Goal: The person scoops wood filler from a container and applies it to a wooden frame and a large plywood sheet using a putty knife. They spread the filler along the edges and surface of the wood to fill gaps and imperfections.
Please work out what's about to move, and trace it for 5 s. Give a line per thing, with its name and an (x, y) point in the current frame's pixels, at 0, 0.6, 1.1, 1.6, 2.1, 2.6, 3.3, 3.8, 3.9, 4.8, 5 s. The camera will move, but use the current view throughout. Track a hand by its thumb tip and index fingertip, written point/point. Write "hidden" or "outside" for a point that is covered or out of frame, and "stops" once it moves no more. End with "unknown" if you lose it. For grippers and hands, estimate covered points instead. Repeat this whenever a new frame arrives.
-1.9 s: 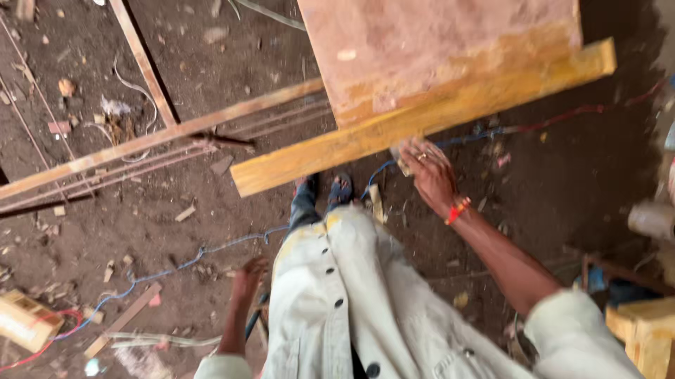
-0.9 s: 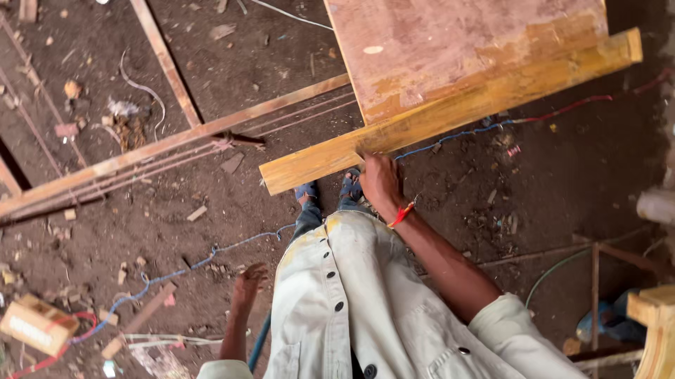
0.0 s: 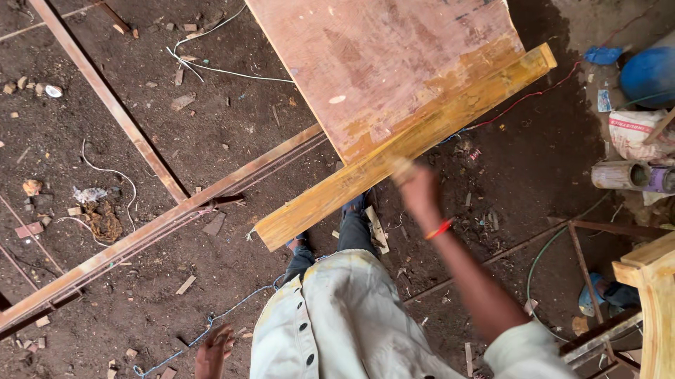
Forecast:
flat metal putty knife: (399, 166) (444, 128) (462, 76) (510, 52) (460, 122) (477, 100) (476, 103) (467, 65) (490, 49) (492, 88) (447, 127)
left hand: (226, 327)/(231, 316) (272, 298)/(274, 291) (335, 267)/(336, 261) (334, 272)/(334, 265) (320, 252)/(322, 247) (304, 256)/(306, 250) (304, 240)/(305, 239) (296, 257)/(301, 252) (300, 263)/(304, 259) (295, 247)/(296, 245) (315, 239)/(316, 238)
right hand: (396, 172)/(394, 162) (454, 133)/(448, 120) (484, 70)/(464, 72) (516, 55)/(514, 46) (472, 126)/(470, 128) (476, 110)/(482, 104) (478, 103)/(474, 98) (470, 75)/(478, 74) (493, 56)/(499, 57) (498, 93)/(495, 92) (468, 124)/(463, 118)

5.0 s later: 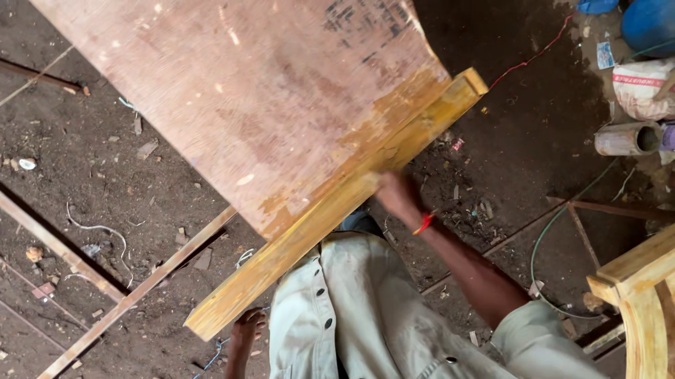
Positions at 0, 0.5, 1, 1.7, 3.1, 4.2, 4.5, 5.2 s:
flat metal putty knife: (370, 181) (419, 135) (466, 94) (472, 82) (371, 190) (240, 266) (214, 280) (306, 252)
left hand: (258, 307)/(263, 300) (304, 288)/(309, 282) (320, 301)/(321, 291) (320, 322)/(318, 313) outside/(265, 368) outside outside (263, 372)/(267, 360)
right hand: (391, 177)/(387, 169) (420, 147)/(410, 137) (461, 115)/(456, 98) (479, 89)/(473, 83) (373, 196)/(374, 191) (236, 259)/(240, 258) (211, 278)/(212, 274) (309, 255)/(297, 246)

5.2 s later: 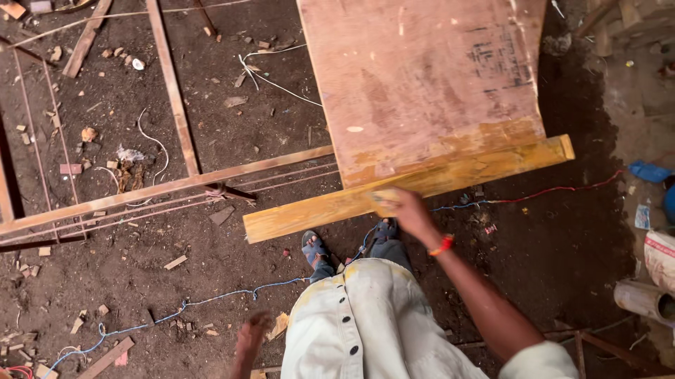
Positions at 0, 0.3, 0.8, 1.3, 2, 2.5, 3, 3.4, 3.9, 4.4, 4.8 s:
flat metal putty knife: (384, 202) (435, 221) (572, 204) (637, 193) outside outside outside outside outside outside outside
left hand: (264, 313)/(270, 307) (305, 270)/(311, 264) unknown
right hand: (386, 205)/(379, 195) (438, 220)/(437, 215) (576, 203)/(574, 201) (647, 195)/(637, 193) outside outside outside outside outside outside outside

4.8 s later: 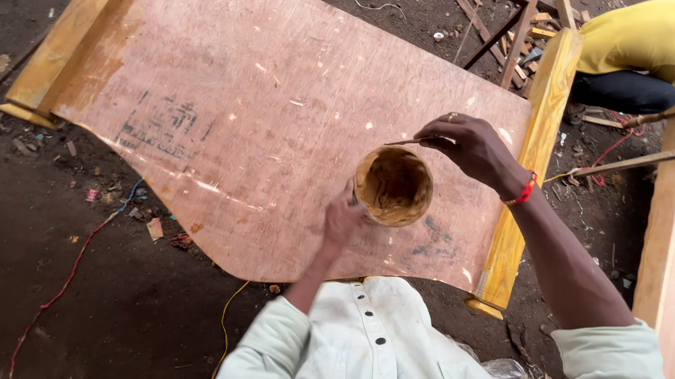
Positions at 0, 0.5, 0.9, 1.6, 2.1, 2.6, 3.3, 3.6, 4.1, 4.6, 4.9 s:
flat metal putty knife: (408, 141) (430, 163) (378, 193) (414, 184) (413, 202) (412, 218) (386, 224) (386, 204) (411, 196) (406, 189) (371, 189)
round container of wood filler: (392, 186) (394, 204) (391, 208) (390, 208) (389, 207) (390, 208) (393, 204) (395, 207) stops
left hand: (365, 205)/(358, 176) (362, 185)/(366, 169) (358, 192)/(362, 184) (363, 196)/(360, 186) (359, 194)/(361, 184) (360, 190)/(361, 181) (359, 191)/(360, 181) (357, 202)/(360, 193) (356, 203)/(347, 189) (355, 207)/(344, 184) (359, 213)/(353, 198)
right hand: (425, 145)/(421, 137) (431, 170)/(423, 162) (399, 189)/(379, 190) (401, 170)/(404, 168) (432, 182)/(428, 185) (421, 220)/(420, 221) (391, 222)/(388, 220) (395, 196)/(394, 193) (425, 209)/(421, 201) (420, 198)/(415, 194) (386, 197)/(383, 194)

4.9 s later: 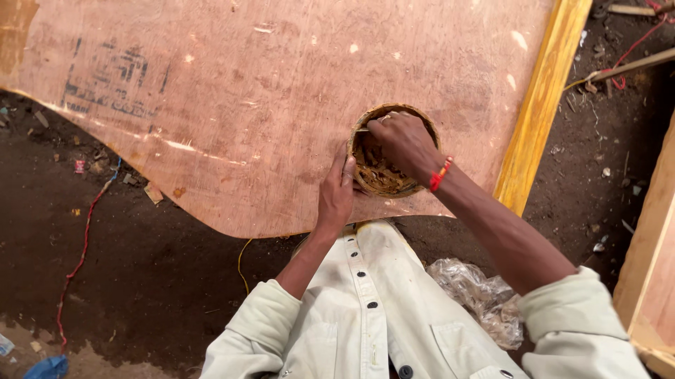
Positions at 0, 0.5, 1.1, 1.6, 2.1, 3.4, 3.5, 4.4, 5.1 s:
flat metal putty knife: (365, 128) (392, 148) (382, 140) (373, 136) hidden (359, 150) (362, 146) (397, 148) (404, 139)
left hand: (352, 159)/(346, 142) (353, 158)/(347, 140) (351, 157)/(348, 139) (352, 156)/(358, 152) (354, 160)/(349, 142) (351, 151)/(352, 133) (351, 154)/(352, 133) (350, 153)/(350, 128) (353, 150)/(355, 126)
right hand: (383, 136)/(379, 132) (398, 151)/(387, 154) (405, 134)/(399, 142) (390, 134)/(370, 132) (393, 117)/(397, 127) (395, 151)/(369, 150) (406, 139)/(369, 132) (419, 141)/(428, 148) (414, 149)/(409, 148)

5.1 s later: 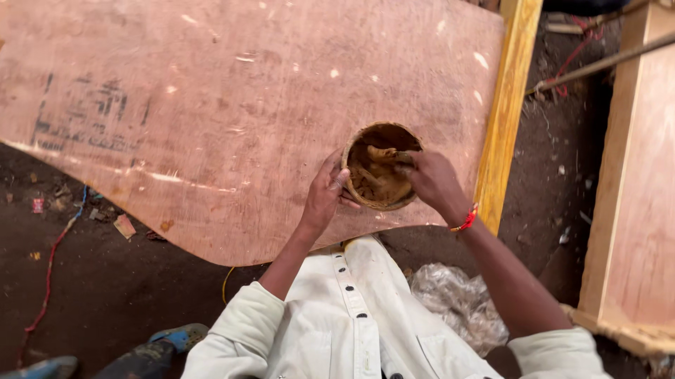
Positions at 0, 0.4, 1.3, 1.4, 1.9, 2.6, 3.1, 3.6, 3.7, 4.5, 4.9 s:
flat metal putty knife: (390, 157) hidden hidden hidden (362, 168) (380, 158) (395, 190) (433, 169) (407, 188) (419, 137) (422, 145)
left hand: (346, 170)/(344, 148) (349, 161)/(349, 143) (343, 156)/(343, 137) (344, 153)/(341, 132) (344, 153)/(347, 133) (344, 153)/(345, 135) (347, 156)/(344, 136) (346, 155)/(346, 137) (345, 155)/(345, 138) (359, 182)/(352, 165) (354, 187)/(347, 174)
right hand: (401, 166)/(396, 164) (379, 160)/(365, 142) (372, 172)/(374, 171) (373, 171)/(377, 170) (370, 157)/(361, 154) (395, 174)/(388, 165) (414, 215)/(408, 209) (449, 193)/(442, 175) (423, 211)/(414, 201) (436, 144)/(431, 135) (429, 132)/(426, 140)

